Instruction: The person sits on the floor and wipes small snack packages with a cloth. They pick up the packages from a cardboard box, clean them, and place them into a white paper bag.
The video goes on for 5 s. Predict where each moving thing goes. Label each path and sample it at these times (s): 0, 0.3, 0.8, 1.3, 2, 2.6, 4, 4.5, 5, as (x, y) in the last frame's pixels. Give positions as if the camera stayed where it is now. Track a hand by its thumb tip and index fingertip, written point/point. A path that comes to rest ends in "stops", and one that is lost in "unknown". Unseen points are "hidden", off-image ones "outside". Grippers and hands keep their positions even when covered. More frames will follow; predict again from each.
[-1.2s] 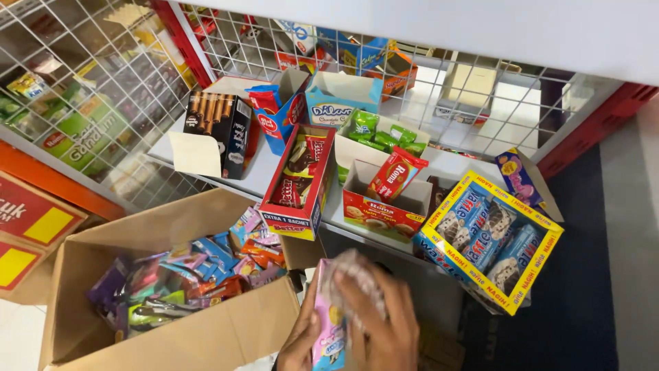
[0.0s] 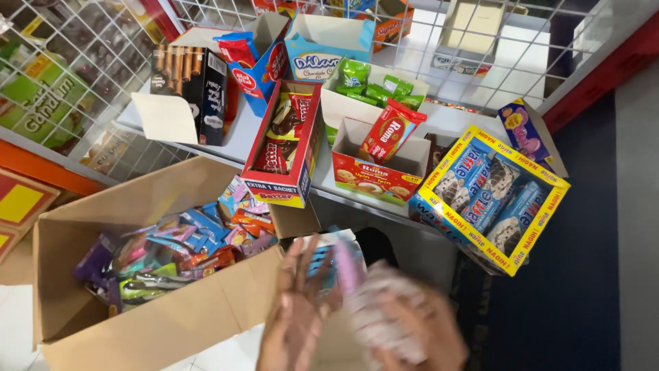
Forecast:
blue and pink snack packet: (348, 276) (331, 289) (319, 298) (336, 295) (331, 309) (294, 335) (265, 317) (302, 328) (290, 319)
white and red checkered cloth: (386, 312) (319, 356) (313, 366) (356, 333) (357, 339) (358, 350) (329, 370) (343, 331) (363, 350)
left hand: (283, 290)/(299, 241) (291, 298)/(325, 245) (272, 301)/(324, 245) (252, 312)/(340, 259) (303, 350)/(323, 272) (267, 305)/(305, 261) (206, 323)/(264, 269) (253, 340)/(343, 275) (238, 317)/(297, 269)
right hand: (366, 319)/(378, 296) (315, 363)/(328, 330) (324, 370)/(333, 344) (349, 347)/(350, 321) (349, 349)/(369, 308) outside/(342, 329) outside/(311, 362) (331, 353)/(322, 323) (356, 368)/(345, 342)

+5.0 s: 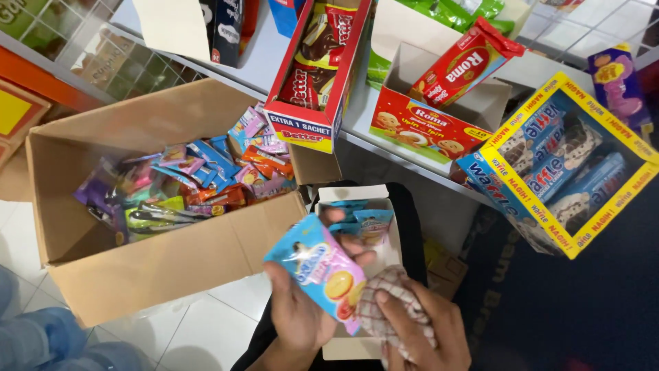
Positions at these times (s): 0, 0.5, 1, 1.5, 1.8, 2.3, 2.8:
blue and pink snack packet: (321, 272) (312, 270) (323, 287) (307, 293) (295, 294) (364, 282) (376, 275)
white and red checkered cloth: (394, 309) (359, 333) (341, 346) (347, 339) (395, 344) (410, 301) (505, 333)
left hand: (265, 265)/(330, 218) (270, 236)/(308, 227) (318, 247)/(346, 244) (309, 245)/(336, 244) (274, 236)/(298, 239) (362, 283)/(392, 250) (370, 269)/(364, 255)
right hand: (384, 325)/(377, 301) (343, 338)/(343, 327) (331, 350)/(349, 324) (335, 355)/(335, 327) (364, 350)/(369, 326) (398, 316)/(391, 282) (517, 313)/(504, 297)

